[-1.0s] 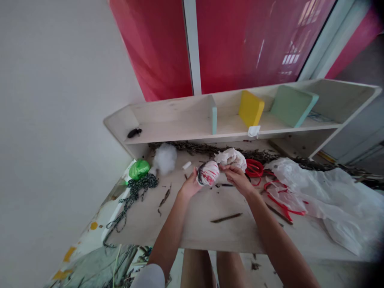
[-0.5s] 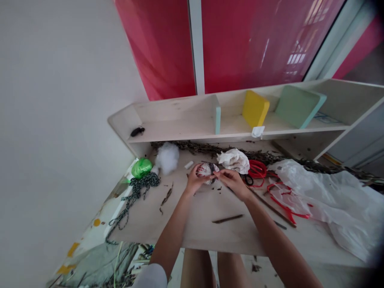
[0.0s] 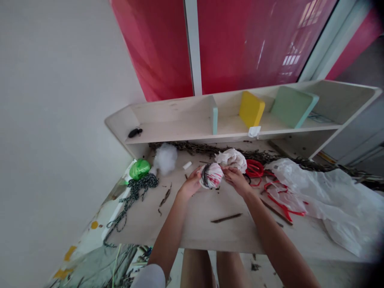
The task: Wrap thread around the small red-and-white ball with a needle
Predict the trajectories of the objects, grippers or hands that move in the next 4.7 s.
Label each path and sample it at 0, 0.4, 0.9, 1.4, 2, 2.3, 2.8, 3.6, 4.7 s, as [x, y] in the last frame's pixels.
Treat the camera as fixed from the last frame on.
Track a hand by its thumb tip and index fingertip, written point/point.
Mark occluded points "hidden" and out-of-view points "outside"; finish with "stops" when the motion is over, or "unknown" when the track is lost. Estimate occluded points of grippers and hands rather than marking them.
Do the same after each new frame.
red-and-white ball wrapped with black thread: [212, 176] [201, 167] [216, 187] [203, 167] [211, 181] [206, 166] [216, 184] [205, 167] [212, 182]
left hand: [201, 173]/[210, 167] [206, 170]/[196, 161] [211, 182]/[216, 176] [199, 165]/[197, 163] [203, 171]/[212, 172] [199, 165]/[199, 162] [213, 179]/[213, 173] [199, 165]/[197, 162] [209, 179]/[208, 171]
right hand: [222, 168]/[222, 171] [210, 178]/[211, 182] [222, 168]/[222, 171] [210, 177]/[212, 181] [221, 168]/[221, 172] [212, 175]/[214, 179] [221, 169]/[222, 175] [210, 179]/[211, 184] [216, 171]/[216, 176]

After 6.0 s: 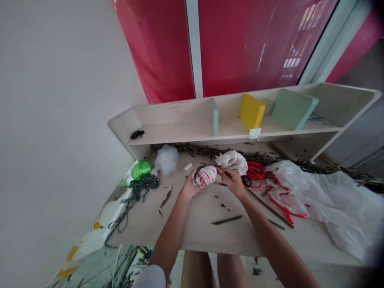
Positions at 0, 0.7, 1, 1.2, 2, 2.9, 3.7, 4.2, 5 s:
red-and-white ball wrapped with black thread: [205, 176] [208, 174] [212, 184] [200, 172] [210, 183] [213, 178] [211, 177] [209, 177] [160, 169]
thin black thread spool: [223, 185] [223, 185] [225, 197] [224, 196] [224, 196] [225, 203] [235, 208] [235, 208] [245, 196]
left hand: [197, 165]/[204, 168] [207, 173]/[204, 166] [205, 174]/[208, 172] [193, 165]/[198, 165] [204, 171]/[207, 172] [209, 175]/[209, 169] [202, 170]/[206, 169] [202, 169]/[207, 169] [166, 169]/[168, 161]
right hand: [219, 170]/[219, 176] [218, 173]/[218, 180] [223, 169]/[222, 172] [216, 174]/[217, 178] [218, 172]/[219, 176] [225, 170]/[226, 177] [221, 171]/[223, 175] [221, 171]/[220, 173] [248, 161]/[250, 166]

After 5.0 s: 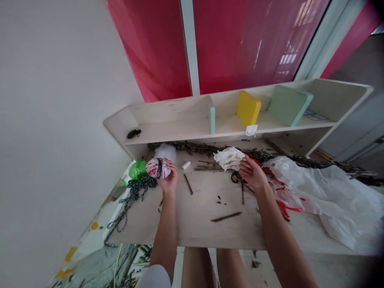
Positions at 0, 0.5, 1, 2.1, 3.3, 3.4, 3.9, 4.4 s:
red-and-white ball wrapped with black thread: [158, 168] [174, 165] hidden [207, 175] [198, 166] [200, 166] [200, 170] [212, 191]
thin black thread spool: [242, 192] [253, 195] [265, 199] [265, 199] [265, 199] [265, 199] [257, 194] [229, 192]
left hand: [164, 168]/[165, 160] [167, 163]/[178, 159] unknown
right hand: [245, 158]/[248, 162] [249, 154]/[248, 159] [213, 169]/[208, 169] [220, 168]/[221, 174] [209, 174]/[210, 178] [209, 176]/[208, 177] [214, 173]/[213, 177] [227, 164]/[228, 165]

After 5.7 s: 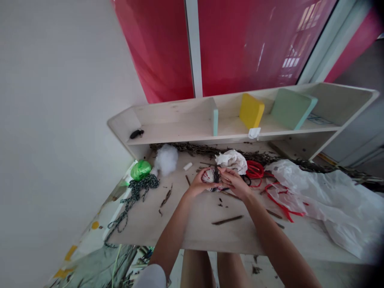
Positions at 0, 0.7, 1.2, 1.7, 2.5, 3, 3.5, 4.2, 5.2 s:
red-and-white ball wrapped with black thread: [212, 178] [203, 168] [209, 177] [207, 182] [212, 181] [215, 191] [197, 168] [214, 180] [206, 171]
thin black thread spool: [230, 195] [230, 195] [230, 195] [230, 195] [230, 195] [230, 195] [230, 195] [230, 195] [218, 192]
left hand: [218, 186]/[212, 170] [198, 164]/[200, 163] [213, 181]/[207, 168] [202, 171]/[210, 174] [216, 182]/[212, 171] [215, 184]/[217, 180] [192, 164]/[194, 162] [217, 182]/[213, 170] [206, 169]/[202, 165]
right hand: [221, 171]/[221, 174] [213, 175]/[214, 179] [221, 172]/[220, 177] [217, 173]/[219, 175] [221, 173]/[222, 176] [219, 171]/[220, 174] [211, 180]/[213, 182] [220, 172]/[222, 176] [212, 180]/[216, 186]

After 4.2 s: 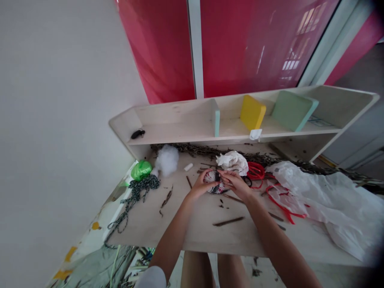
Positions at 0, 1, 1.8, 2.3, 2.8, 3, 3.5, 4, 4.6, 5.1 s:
red-and-white ball wrapped with black thread: [215, 181] [207, 172] [208, 180] [204, 173] [180, 167] [191, 167] [217, 185] [217, 196] [203, 174] [183, 166]
thin black thread spool: [233, 198] [219, 193] [218, 188] [218, 188] [218, 188] [218, 188] [224, 203] [202, 199] stops
left hand: [218, 183]/[214, 171] [207, 170]/[202, 165] [202, 171]/[206, 171] [198, 167]/[200, 165] [174, 165]/[182, 162] [184, 163]/[188, 163] [221, 188]/[218, 174] [222, 192]/[223, 185] [200, 166]/[201, 166] [181, 165]/[189, 162]
right hand: [222, 173]/[223, 177] [213, 181]/[216, 187] [221, 172]/[222, 177] [236, 164]/[236, 168] [235, 172]/[242, 179] [232, 181]/[238, 186] [235, 168]/[235, 171] [230, 170]/[230, 172] [240, 171]/[245, 177] [238, 188]/[240, 188]

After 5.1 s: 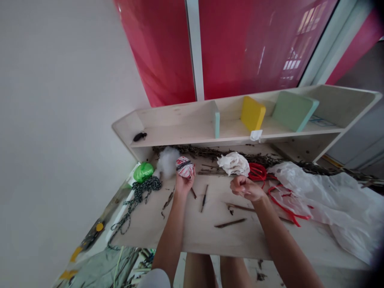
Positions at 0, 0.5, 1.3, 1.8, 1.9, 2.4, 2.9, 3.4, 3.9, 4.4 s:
red-and-white ball wrapped with black thread: [185, 167] [206, 174] [215, 188] [203, 170] [205, 171] [212, 177] [216, 181] [216, 179] [206, 173] [213, 180]
thin black thread spool: [204, 198] [204, 198] [204, 198] [204, 198] [204, 198] [221, 195] [222, 198] [222, 198] [222, 198] [226, 202]
left hand: [182, 167]/[190, 163] [208, 171]/[200, 166] [213, 179]/[217, 176] [196, 164]/[199, 164] [200, 166]/[198, 165] [217, 180]/[212, 168] [220, 180]/[218, 171] [223, 187]/[217, 171] [197, 166]/[204, 166] [217, 181]/[212, 171]
right hand: [239, 189]/[241, 189] [223, 201]/[225, 201] [226, 170]/[227, 174] [213, 181]/[216, 186] [211, 183]/[213, 188] [222, 175]/[219, 176] [227, 169]/[224, 170] [226, 170]/[224, 171] [218, 175]/[220, 181] [220, 175]/[219, 179]

